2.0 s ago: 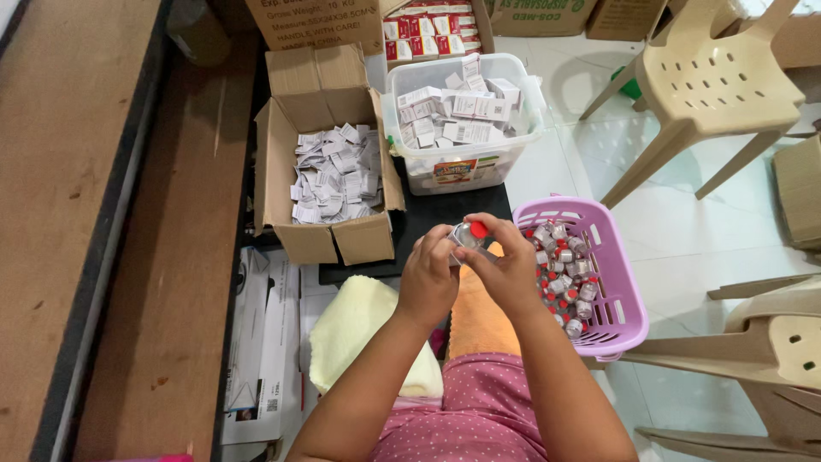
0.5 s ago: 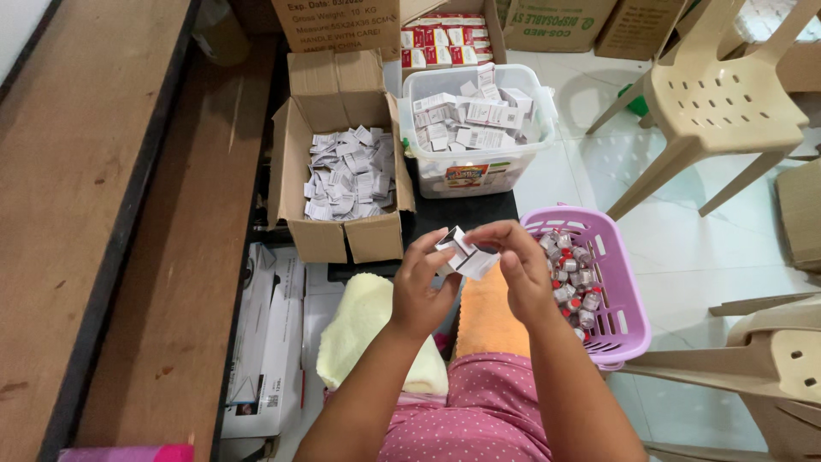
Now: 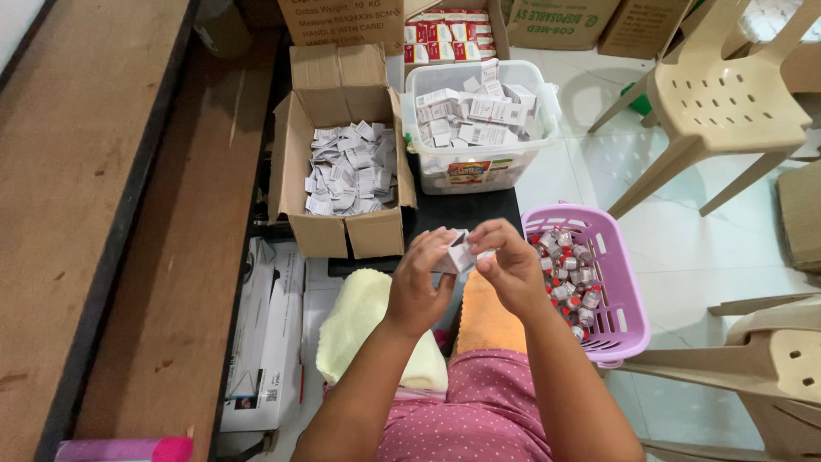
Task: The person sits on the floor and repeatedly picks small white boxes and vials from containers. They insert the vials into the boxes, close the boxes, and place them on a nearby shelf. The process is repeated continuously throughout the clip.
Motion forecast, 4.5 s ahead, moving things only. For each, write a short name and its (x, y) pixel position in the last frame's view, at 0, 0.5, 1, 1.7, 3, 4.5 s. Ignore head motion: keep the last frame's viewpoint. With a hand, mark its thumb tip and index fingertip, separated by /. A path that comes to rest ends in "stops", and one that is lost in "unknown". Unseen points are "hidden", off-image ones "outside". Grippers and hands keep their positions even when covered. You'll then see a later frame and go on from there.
small white medicine box: (457, 254) (469, 263) (457, 266) (365, 247) hidden hidden
left hand: (455, 269)/(445, 251) (467, 279)/(455, 260) (472, 282)/(458, 252) (376, 258)/(345, 226) (201, 225)/(168, 207) (439, 231)/(438, 207)
right hand: (476, 262)/(474, 253) (493, 253)/(491, 244) (476, 247)/(464, 233) (439, 244)/(421, 226) (376, 272)/(374, 265) (462, 239)/(459, 230)

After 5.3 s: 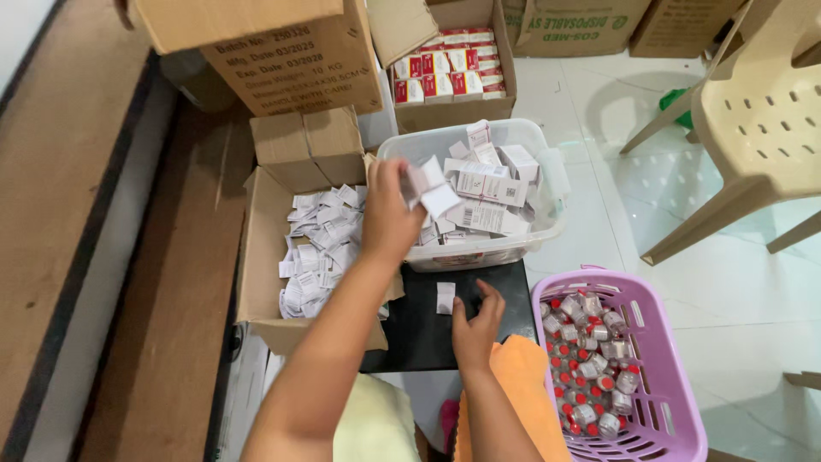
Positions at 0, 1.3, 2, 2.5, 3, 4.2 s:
small white medicine box: (428, 189) (406, 402) (465, 359) (437, 339) (455, 339) (455, 339)
folded white paper leaflet: (445, 298) (445, 298) (445, 298) (445, 298) (463, 296) (469, 292)
red-capped glass vial: hidden hidden hidden (615, 353) (520, 293) (484, 288)
left hand: (425, 202)/(403, 172) (406, 408)/(382, 394) (453, 367)/(465, 333) (449, 348)/(421, 323) (464, 295)/(465, 276) (473, 313)/(474, 278)
right hand: (458, 299)/(480, 281) (487, 405)/(492, 397) (573, 359)/(582, 377) (597, 344)/(617, 362) (507, 301)/(522, 279) (482, 300)/(491, 280)

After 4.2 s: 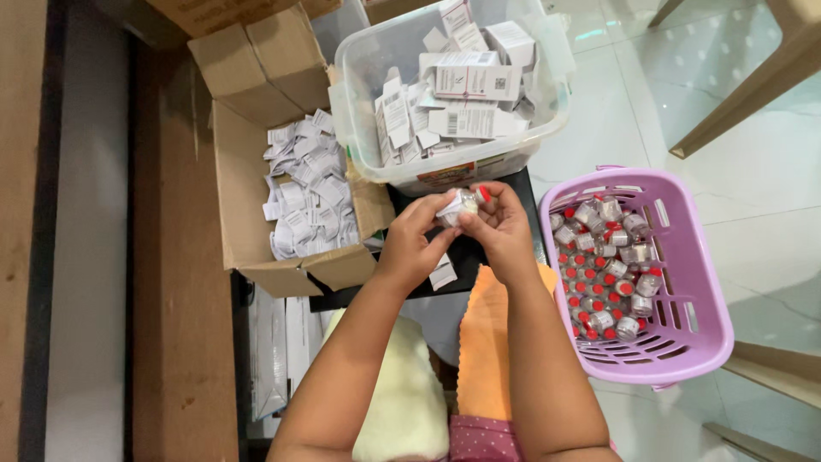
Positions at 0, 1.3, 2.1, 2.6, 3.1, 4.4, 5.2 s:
small white medicine box: (440, 268) (436, 270) (438, 252) (433, 251) (421, 263) outside outside
folded white paper leaflet: (450, 209) (408, 246) hidden hidden hidden hidden hidden
red-capped glass vial: (466, 203) (414, 241) (436, 238) (433, 245) hidden outside hidden
left hand: (456, 232)/(452, 193) (440, 259)/(424, 238) (452, 253)/(427, 251) (452, 251)/(428, 241) (439, 259)/(416, 249) outside/(405, 444) outside
right hand: (466, 216)/(475, 192) (414, 247)/(410, 222) (442, 253)/(432, 222) (443, 255)/(425, 230) (425, 263)/(420, 242) outside outside

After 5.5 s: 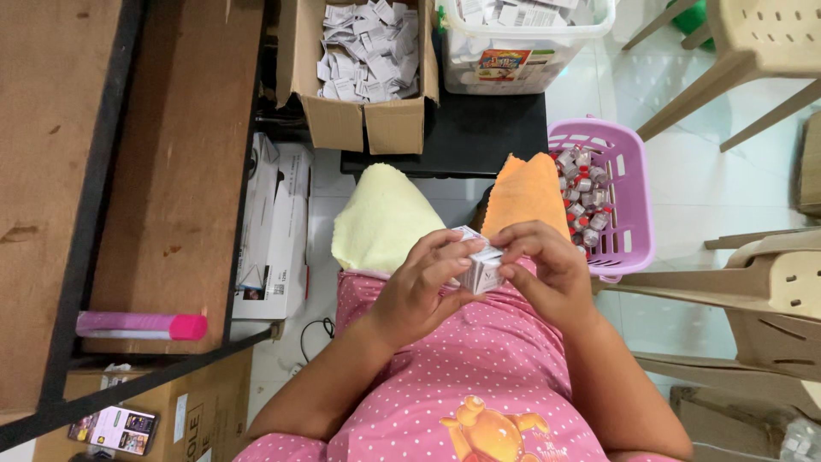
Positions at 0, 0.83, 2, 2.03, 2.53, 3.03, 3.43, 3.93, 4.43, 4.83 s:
small white medicine box: (477, 264) (350, 231) hidden hidden hidden hidden hidden hidden hidden hidden
folded white paper leaflet: hidden hidden hidden hidden hidden hidden hidden (507, 139) (519, 171) (542, 154)
small white medicine box: (547, 3) (547, 3) (547, 3) (547, 3) (547, 3) (547, 3) (547, 3) (547, 3) (545, 26) (486, 59)
left hand: (478, 298)/(466, 264) (358, 255)/(350, 227) outside outside (378, 104)/(376, 90) (384, 122)/(378, 113) (363, 72)/(357, 70) (514, 100)/(507, 75) (527, 29)/outside (498, 72)/(483, 45)
right hand: (501, 269)/(506, 262) (377, 245)/(359, 204) (370, 276)/(352, 249) (372, 269)/(354, 242) (490, 153)/(493, 137) (480, 175)/(479, 169) (452, 173)/(451, 163) (500, 138)/(501, 138) (510, 165)/(514, 164) (527, 145)/(527, 142)

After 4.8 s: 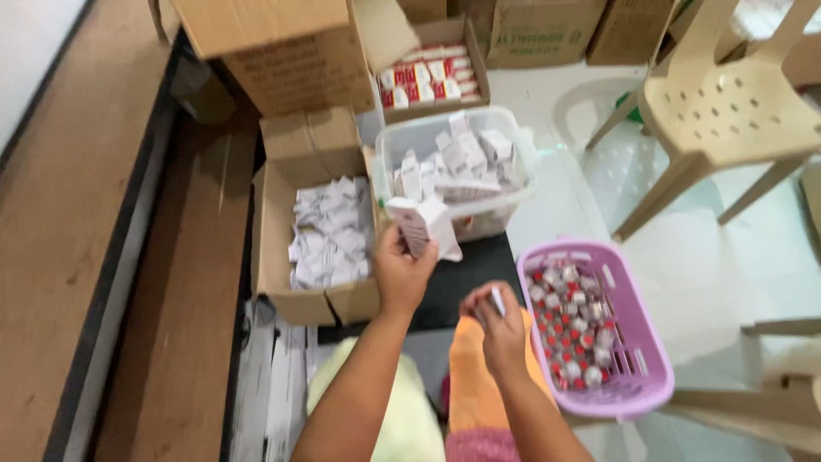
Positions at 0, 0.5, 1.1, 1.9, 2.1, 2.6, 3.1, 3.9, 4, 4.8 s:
folded white paper leaflet: (498, 302) (476, 365) outside outside outside outside (487, 409) (498, 412) (489, 413) (458, 421)
small white medicine box: (421, 227) (412, 354) outside outside outside outside (424, 443) (436, 426) (430, 423) (419, 400)
left hand: (435, 235)/(419, 213) (432, 375)/(408, 335) outside outside outside outside outside/(407, 420) (440, 444)/(421, 397) (428, 430)/(417, 392) (407, 386)/(421, 356)
right hand: (481, 295)/(480, 292) (447, 357)/(449, 334) outside outside outside outside (460, 414)/(454, 402) (465, 399)/(456, 392) (458, 403)/(451, 391) (434, 423)/(434, 399)

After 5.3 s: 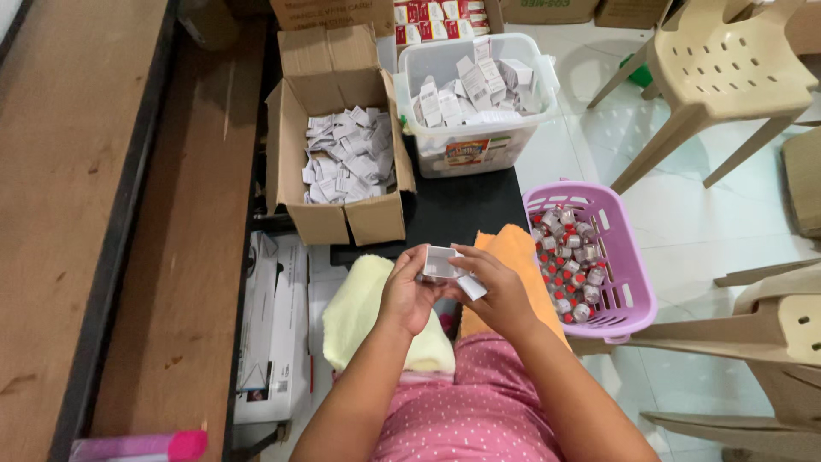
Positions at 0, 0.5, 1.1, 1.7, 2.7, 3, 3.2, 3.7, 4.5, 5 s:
folded white paper leaflet: (471, 287) (485, 250) (498, 216) (479, 253) (497, 246) (494, 265) (485, 284) (467, 266) (487, 250) (522, 246)
small white medicine box: (441, 264) (449, 186) (453, 201) stops
red-capped glass vial: hidden hidden hidden (590, 254) (573, 240) (523, 265) (504, 281) (480, 258) (500, 248) (536, 246)
left hand: (418, 251)/(428, 251) (409, 245)/(398, 238) (464, 257)/(456, 239) (466, 237)/(470, 240) (500, 259)/(493, 233) (503, 280)/(499, 244) (479, 290)/(494, 260) (470, 277)/(479, 251) (478, 267)/(491, 228) (466, 227)/(424, 195)
right hand: (457, 289)/(455, 261) (456, 198)/(463, 176) (502, 210)/(495, 204) (583, 264)/(584, 260) (593, 244)/(588, 234) (540, 274)/(534, 257) (523, 286)/(515, 265) (503, 253)/(502, 226) (496, 268)/(506, 238) (529, 262)/(545, 237)

